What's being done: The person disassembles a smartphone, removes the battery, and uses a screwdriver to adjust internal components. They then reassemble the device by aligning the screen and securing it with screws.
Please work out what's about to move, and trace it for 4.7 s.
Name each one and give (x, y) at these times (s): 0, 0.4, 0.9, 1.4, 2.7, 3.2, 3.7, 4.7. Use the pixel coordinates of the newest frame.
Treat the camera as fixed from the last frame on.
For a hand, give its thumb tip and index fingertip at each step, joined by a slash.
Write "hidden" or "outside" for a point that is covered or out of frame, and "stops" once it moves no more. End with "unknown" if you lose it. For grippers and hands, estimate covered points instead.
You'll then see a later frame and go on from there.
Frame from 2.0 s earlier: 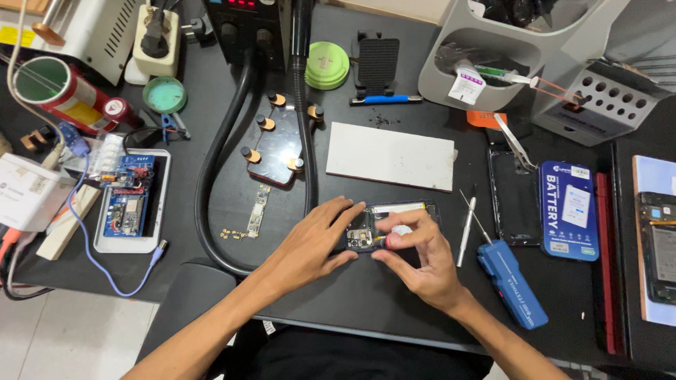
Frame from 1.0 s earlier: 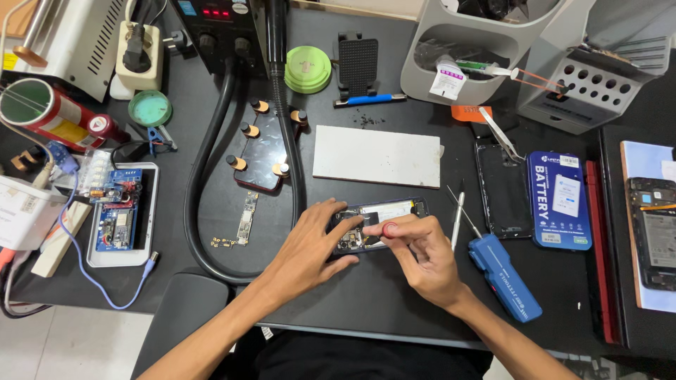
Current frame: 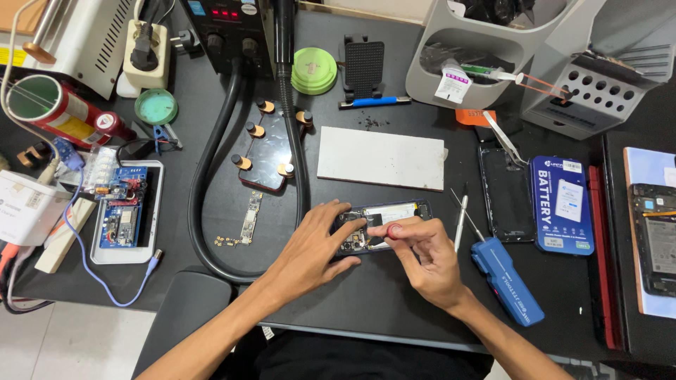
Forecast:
red-capped precision screwdriver: (389, 233) (389, 234) (389, 234) (388, 234) (390, 203) (357, 191) (345, 242) (386, 241)
left hand: (356, 264)/(362, 221) (356, 264)/(362, 221) (356, 265)/(362, 221) (357, 265)/(363, 221) (367, 250)/(378, 246) (310, 207)/(319, 207) (316, 212)/(324, 213) (363, 209)/(362, 201)
right hand: (392, 242)/(397, 234) (392, 243)/(399, 235) (392, 244)/(398, 235) (392, 244)/(398, 235) (398, 202)/(379, 196) (380, 188)/(378, 183) (358, 257)/(349, 237) (376, 262)/(385, 240)

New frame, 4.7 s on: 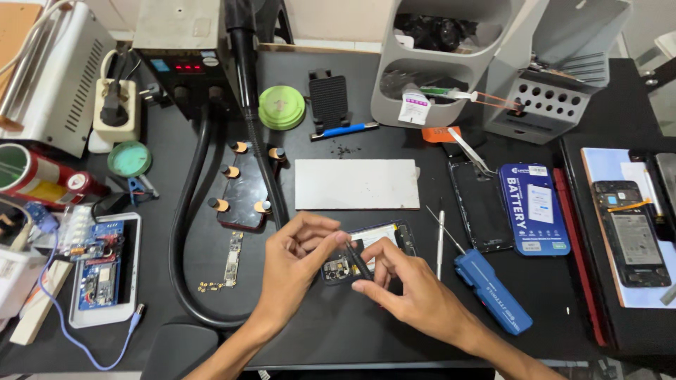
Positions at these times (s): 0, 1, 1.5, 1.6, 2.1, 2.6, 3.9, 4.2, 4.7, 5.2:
red-capped precision screwdriver: (362, 266) (476, 199) (422, 197) (397, 205) (306, 224) (275, 230) (220, 265) stops
left hand: (338, 236)/(337, 228) (353, 221)/(353, 234) (333, 228)/(327, 253) (332, 232)/(326, 249) (284, 220)/(286, 228) (219, 197)/(228, 207) (110, 211)/(115, 196) outside outside outside
right hand: (358, 286)/(365, 263) (471, 210)/(478, 212) (411, 204)/(414, 190) (380, 213)/(385, 206) (314, 233)/(306, 223) (280, 245)/(278, 219) (148, 236)/(144, 223) (46, 247)/(52, 237) outside outside

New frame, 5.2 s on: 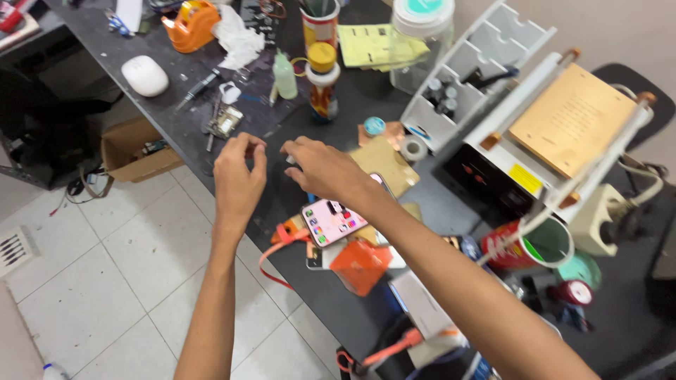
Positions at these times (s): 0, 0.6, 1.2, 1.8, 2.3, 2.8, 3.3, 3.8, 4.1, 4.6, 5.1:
black and silver precision screwdriver: (199, 89) (209, 78) (248, 106) outside outside outside outside outside outside outside outside
left hand: (260, 147)/(260, 144) (201, 91)/(198, 74) (236, 127)/(239, 110) outside outside outside outside outside outside outside outside
right hand: (290, 174)/(289, 155) (288, 163)/(280, 145) (292, 164)/(288, 134) outside/(633, 374) outside outside outside outside outside outside outside

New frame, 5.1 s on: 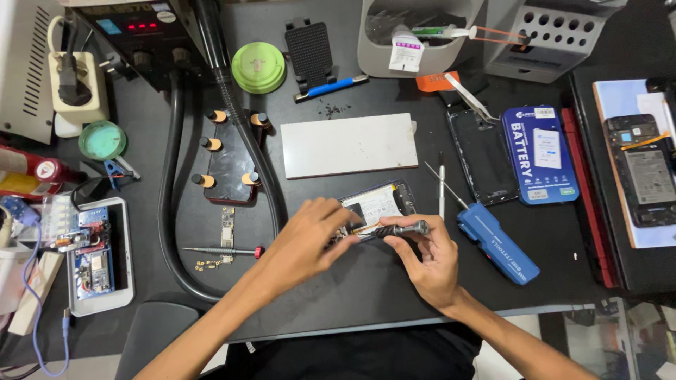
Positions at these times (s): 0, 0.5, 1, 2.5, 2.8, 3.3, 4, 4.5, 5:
black and silver precision screwdriver: (393, 230) (539, 210) (539, 202) (361, 212) (347, 221) (343, 213) (355, 224) (344, 214) (342, 214)
opened smartphone with white battery: (370, 211) (365, 216) (365, 216) (357, 218) (359, 216) (361, 218) (365, 218) (359, 213) (358, 218)
left hand: (352, 240)/(352, 225) (449, 171)/(436, 168) (434, 158)/(433, 130) (337, 251)/(316, 196) (338, 252)/(315, 196) (337, 253)/(314, 197) (337, 251)/(316, 196) (341, 245)/(326, 202) (340, 247)/(330, 211)
right hand: (393, 240)/(402, 223) (527, 209)/(560, 211) (529, 204)/(560, 205) (345, 221)/(360, 205) (337, 229)/(343, 216) (354, 222)/(353, 216) (358, 233)/(361, 224) (342, 226)/(348, 216) (344, 227)/(349, 217)

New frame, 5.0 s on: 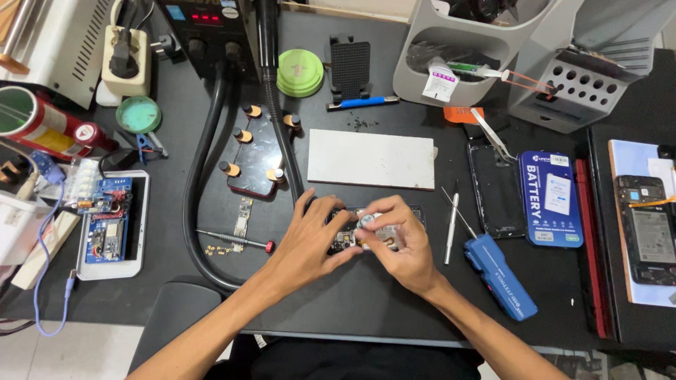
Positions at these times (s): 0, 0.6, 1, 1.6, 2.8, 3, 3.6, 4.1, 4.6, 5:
black and silver precision screwdriver: (364, 223) (420, 228) (558, 251) (555, 246) (358, 224) (357, 228) (350, 241) (345, 234) (351, 238) (346, 235)
left hand: (355, 255)/(351, 219) (371, 244)/(365, 235) (446, 205)/(439, 196) (463, 187)/(482, 172) (340, 263)/(331, 203) (340, 263)/(330, 205) (341, 263)/(330, 205) (343, 265)/(336, 210) (334, 258)/(335, 233) (336, 258)/(341, 228)
right hand: (364, 235)/(371, 226) (433, 234)/(452, 223) (578, 258)/(608, 258) (575, 253)/(605, 251) (360, 231)/(369, 218) (358, 237)/(367, 224) (343, 246)/(354, 237) (347, 243)/(350, 236) (345, 247)/(357, 239) (347, 247)/(351, 239)

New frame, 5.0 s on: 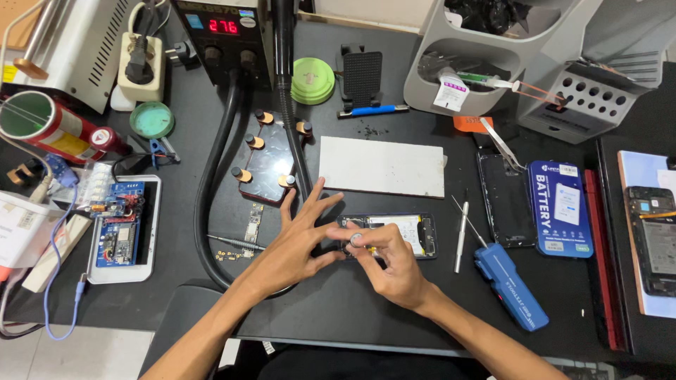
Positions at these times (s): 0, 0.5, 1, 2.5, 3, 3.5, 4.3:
black and silver precision screwdriver: (353, 241) (355, 254) (350, 249) (359, 235) stops
left hand: (342, 263)/(348, 233) (341, 264)/(345, 239) (342, 265)/(349, 233) (343, 266)/(342, 242) (345, 267)/(343, 243) (345, 266)/(346, 239) (344, 266)/(341, 246)
right hand: (354, 252)/(359, 244) (344, 263)/(358, 252) (346, 265)/(352, 252) (364, 246)/(365, 235) stops

